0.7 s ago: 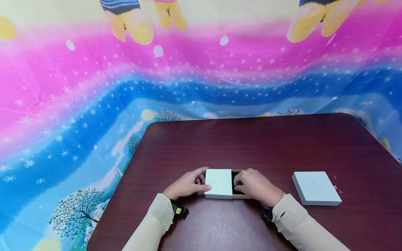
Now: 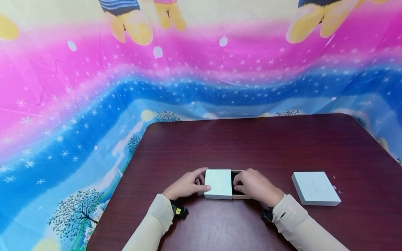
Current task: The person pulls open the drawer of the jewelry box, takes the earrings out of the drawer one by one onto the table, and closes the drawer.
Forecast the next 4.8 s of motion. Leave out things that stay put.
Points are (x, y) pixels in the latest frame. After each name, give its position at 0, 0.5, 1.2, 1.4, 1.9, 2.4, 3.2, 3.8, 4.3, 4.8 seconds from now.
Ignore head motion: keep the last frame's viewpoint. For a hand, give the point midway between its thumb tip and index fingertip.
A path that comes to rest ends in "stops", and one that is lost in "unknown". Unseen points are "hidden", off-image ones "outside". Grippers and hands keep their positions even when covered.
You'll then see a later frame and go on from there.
small stud earring: hidden hidden (235, 184) (235, 184) (236, 184) (237, 184) (239, 184) (241, 184) (243, 185) (245, 185)
right hand: (237, 189) (237, 188) (238, 188) (238, 187) (239, 187) (240, 187) (242, 186) (244, 187) (246, 187) (248, 187)

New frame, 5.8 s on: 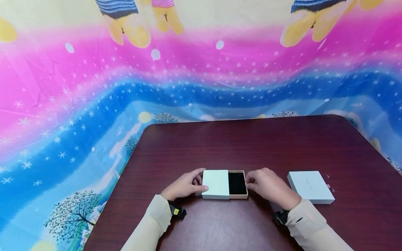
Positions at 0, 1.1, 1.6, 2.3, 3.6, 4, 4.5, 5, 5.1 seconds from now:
small stud earring: (246, 184) (252, 185) (255, 187) (256, 188) (255, 190) stops
right hand: (248, 186) (255, 187) (258, 188) (259, 188) (259, 191) stops

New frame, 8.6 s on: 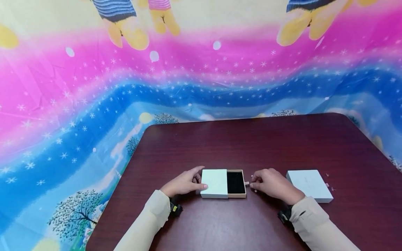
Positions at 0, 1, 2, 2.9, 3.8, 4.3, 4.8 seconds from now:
white jewelry box with sliding drawer: (214, 183) (215, 184) (216, 183) (219, 183) (221, 184) stops
left hand: (208, 177) (208, 178) (209, 178) (211, 178) (214, 179) stops

